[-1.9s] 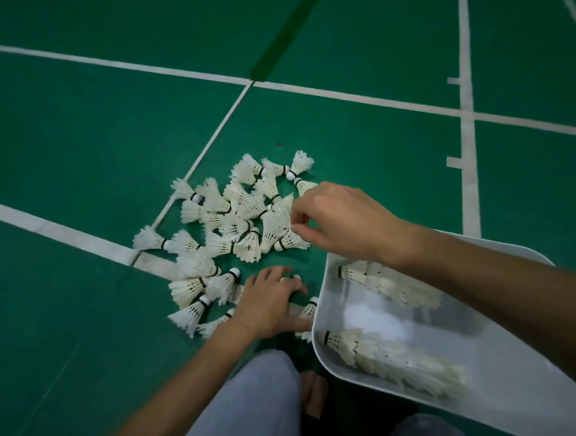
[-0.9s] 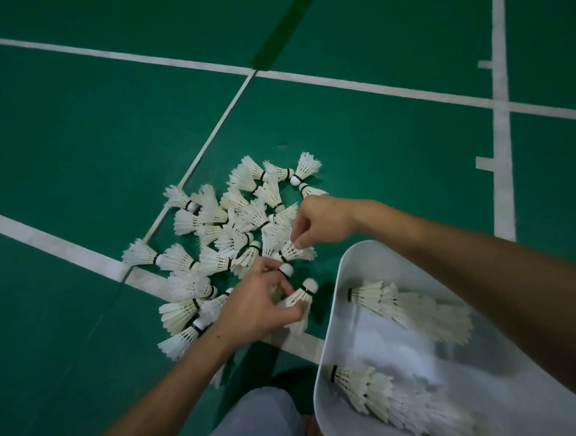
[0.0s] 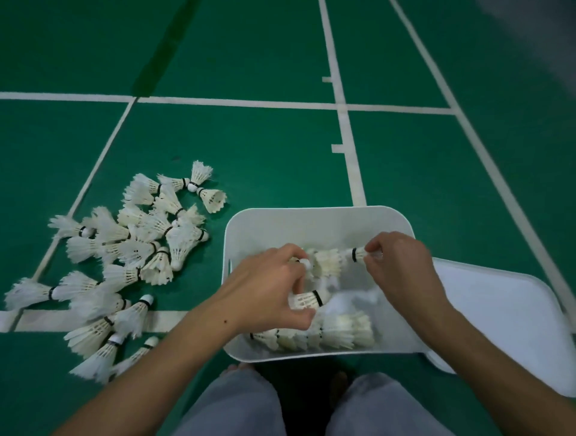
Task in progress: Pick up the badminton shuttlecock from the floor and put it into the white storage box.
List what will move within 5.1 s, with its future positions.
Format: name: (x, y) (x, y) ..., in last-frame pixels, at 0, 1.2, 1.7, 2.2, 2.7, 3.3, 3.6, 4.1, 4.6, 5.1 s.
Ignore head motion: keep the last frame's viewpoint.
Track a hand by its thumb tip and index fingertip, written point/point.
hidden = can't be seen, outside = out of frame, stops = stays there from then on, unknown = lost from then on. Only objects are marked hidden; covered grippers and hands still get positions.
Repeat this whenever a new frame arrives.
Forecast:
white feather shuttlecock: (309, 300) (323, 260) (331, 270) (369, 267) (354, 256) (353, 258) (353, 257) (353, 257) (353, 257) hidden
white feather shuttlecock: (301, 267) (298, 244) (301, 257) (306, 283) (310, 269) (314, 252) (306, 251) (291, 281) (269, 297) (269, 299)
white feather shuttlecock: (364, 254) (347, 249) (347, 249) hidden hidden hidden hidden hidden hidden hidden
left hand: (315, 313)/(298, 295) (328, 257)/(313, 256) (331, 279)/(325, 253) (324, 280)/(363, 251) (315, 269)/(347, 249) (324, 260)/(330, 241) (316, 256)/(310, 236) (281, 282)/(280, 268) (288, 249)/(283, 247) (216, 205)/(216, 208)
right hand: (373, 255)/(368, 252) (330, 264)/(307, 294) (342, 261)/(332, 268) (370, 270)/(378, 280) (365, 252)/(365, 256) (361, 264)/(359, 266) (344, 263)/(340, 274) (296, 289)/(318, 295) (279, 304)/(286, 307) (263, 210)/(265, 213)

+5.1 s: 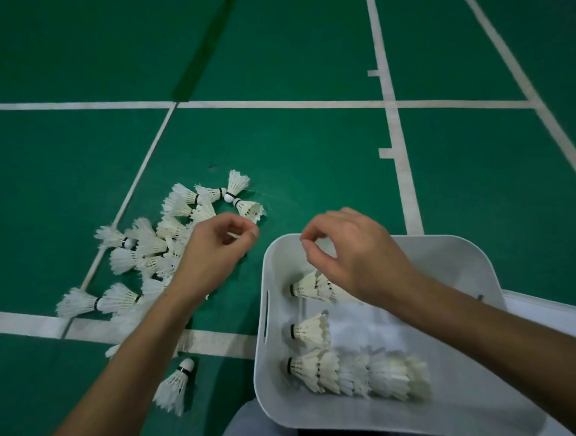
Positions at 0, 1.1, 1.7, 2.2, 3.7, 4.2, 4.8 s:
white feather shuttlecock: hidden (229, 257) (234, 215) (335, 267) (323, 289) (325, 299) (323, 298)
white feather shuttlecock: hidden hidden (232, 249) (318, 311) (311, 319) (333, 330) (333, 330)
white feather shuttlecock: hidden (217, 232) (255, 182) (385, 321) (385, 297) (364, 319) (345, 324)
left hand: (253, 230)/(254, 233) (235, 259)/(225, 247) (234, 233)/(223, 208) (335, 286)/(333, 253) (331, 300)/(344, 272) (328, 303)/(332, 301) (328, 302)/(332, 301)
right hand: (306, 242)/(308, 245) (231, 233)/(218, 232) (268, 182)/(264, 179) (384, 317)/(382, 300) (375, 301)/(393, 300) (369, 316)/(388, 338) (353, 331)/(365, 351)

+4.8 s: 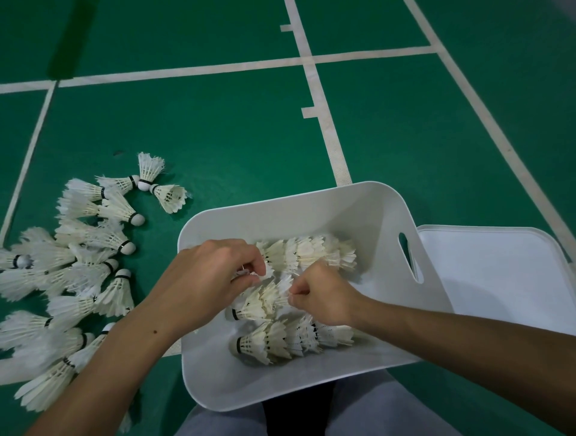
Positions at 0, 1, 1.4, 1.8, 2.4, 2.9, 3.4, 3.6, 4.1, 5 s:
white feather shuttlecock: (255, 271) (295, 279) (310, 290) (304, 296) (306, 297) (306, 297) hidden hidden hidden hidden
white feather shuttlecock: (168, 197) (168, 197) (168, 197) (168, 197) (168, 197) (168, 197) (168, 196) (164, 197) (183, 156) (334, 284)
white feather shuttlecock: (120, 209) (120, 209) (120, 209) (120, 209) (120, 209) (120, 209) (120, 209) (121, 209) (122, 154) (289, 291)
white feather shuttlecock: (112, 237) (112, 237) (112, 237) (112, 237) (112, 237) (112, 237) (112, 237) (112, 237) (117, 215) (234, 342)
left hand: (259, 274)/(263, 272) (285, 275)/(282, 266) (247, 302)/(261, 289) (248, 298)/(267, 295) (275, 267)/(271, 266) (149, 204)/(148, 209) (114, 225)/(91, 205) (124, 218)/(104, 203) (124, 176)/(118, 172) (290, 300)/(284, 293)
right hand: (297, 296)/(310, 312) (305, 292)/(320, 292) (322, 289)/(345, 297) (310, 297)/(309, 297) (308, 268)/(312, 271) (197, 178)/(200, 183) (166, 194)/(155, 181) (159, 195)/(158, 187) (175, 161)/(174, 149) (349, 286)/(334, 277)

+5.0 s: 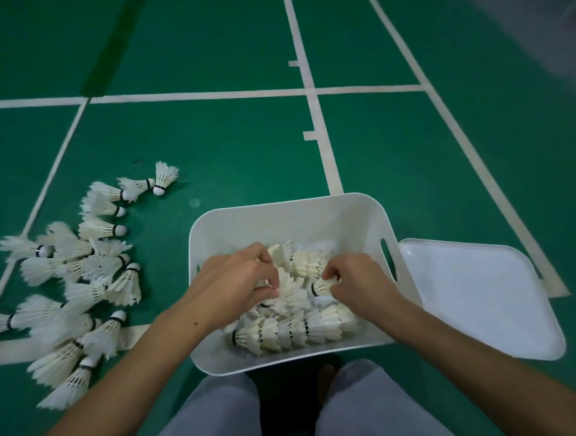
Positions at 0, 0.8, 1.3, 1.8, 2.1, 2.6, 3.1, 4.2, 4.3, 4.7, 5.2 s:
white feather shuttlecock: (324, 286) (309, 289) hidden hidden hidden hidden hidden hidden hidden hidden hidden
white feather shuttlecock: (282, 283) (284, 279) (314, 258) (331, 278) (319, 291) hidden hidden hidden hidden hidden hidden
white feather shuttlecock: (231, 324) (240, 317) hidden hidden hidden (293, 275) (327, 259) (331, 280) (330, 282) (322, 279) hidden
left hand: (282, 289)/(278, 284) (282, 283)/(282, 281) (301, 266)/(304, 247) (308, 286)/(322, 274) (310, 293)/(319, 276) (307, 284)/(302, 277) (317, 257)/(320, 239) (317, 283)/(331, 261) (317, 280)/(325, 259) (247, 199)/(242, 206) (140, 206)/(136, 205)
right hand: (336, 284)/(323, 277) (320, 294)/(308, 274) (316, 276)/(318, 271) (340, 286)/(344, 294) (325, 297)/(329, 294) (326, 282)/(323, 261) (341, 264)/(349, 271) (338, 295)/(346, 296) (338, 288)/(347, 290) (279, 215)/(285, 220) (195, 182)/(198, 182)

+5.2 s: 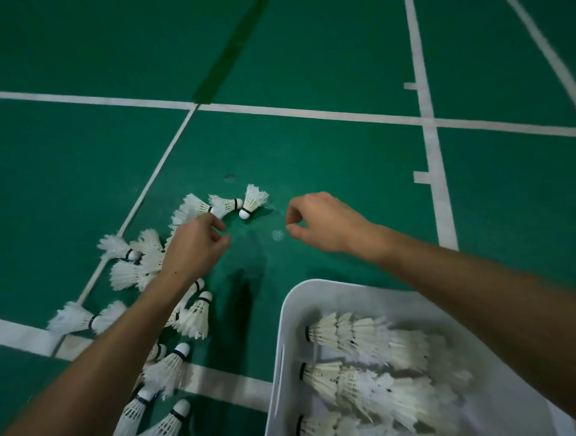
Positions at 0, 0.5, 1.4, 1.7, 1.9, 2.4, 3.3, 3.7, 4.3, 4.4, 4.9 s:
white feather shuttlecock: (253, 200) (255, 206) (423, 302) (503, 408) (505, 423) (468, 404) hidden hidden hidden hidden hidden
white feather shuttlecock: (224, 206) (230, 209) (389, 280) outside outside outside outside (379, 385) (320, 360) (319, 359) (331, 378)
white feather shuttlecock: (196, 205) (208, 203) (330, 265) (413, 398) hidden hidden (383, 375) (365, 317) (359, 312) (353, 320) (364, 347)
left hand: (226, 237)/(223, 234) (234, 207)/(214, 198) (346, 284)/(355, 253) (415, 420)/(454, 394) (417, 435)/(492, 422) (409, 425)/(466, 399) (391, 404)/(410, 356) (371, 335)/(379, 294) (364, 335)/(354, 285) (357, 336)/(359, 289) (363, 365)/(392, 316)
right hand: (291, 227)/(293, 225) (263, 207)/(252, 200) (451, 308)/(443, 284) (515, 417)/(506, 382) outside/(508, 420) (476, 415)/(462, 397) (402, 428)/(406, 393) (380, 379)/(387, 379) (322, 366)/(317, 368) (321, 369)/(319, 368) (378, 372)/(373, 319)

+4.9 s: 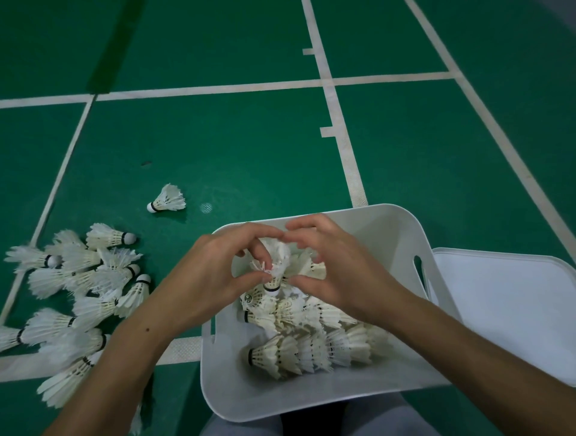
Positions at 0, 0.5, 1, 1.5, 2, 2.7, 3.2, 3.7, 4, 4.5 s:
white feather shuttlecock: (275, 264) (278, 279) (263, 292) hidden hidden hidden hidden hidden hidden hidden
white feather shuttlecock: (134, 296) (134, 296) (134, 296) (134, 296) (134, 296) (136, 288) (162, 252) (185, 232) (180, 200) (304, 252)
white feather shuttlecock: (114, 279) (114, 279) (114, 279) (114, 279) (114, 279) (128, 264) (137, 254) (158, 241) (145, 202) (242, 234)
white feather shuttlecock: (94, 309) (94, 309) (94, 309) (94, 309) (95, 304) (96, 296) (142, 297) (172, 284) (162, 273) (224, 328)
left hand: (273, 275)/(284, 230) (239, 270)/(262, 266) (238, 275)/(258, 276) (221, 257)/(229, 253) (109, 302)/(100, 297) (111, 302)/(90, 282) (151, 263)/(138, 263) (158, 253)/(155, 263) (148, 224)/(148, 226) (230, 248)/(229, 252)
right hand: (288, 279)/(279, 242) (276, 292)/(277, 287) (269, 303)/(278, 304) (269, 272)/(269, 271) (160, 223)/(163, 225) (141, 290)/(116, 281) (166, 224)/(153, 231) (191, 211)/(179, 222) (209, 192)/(183, 189) (316, 264)/(328, 269)

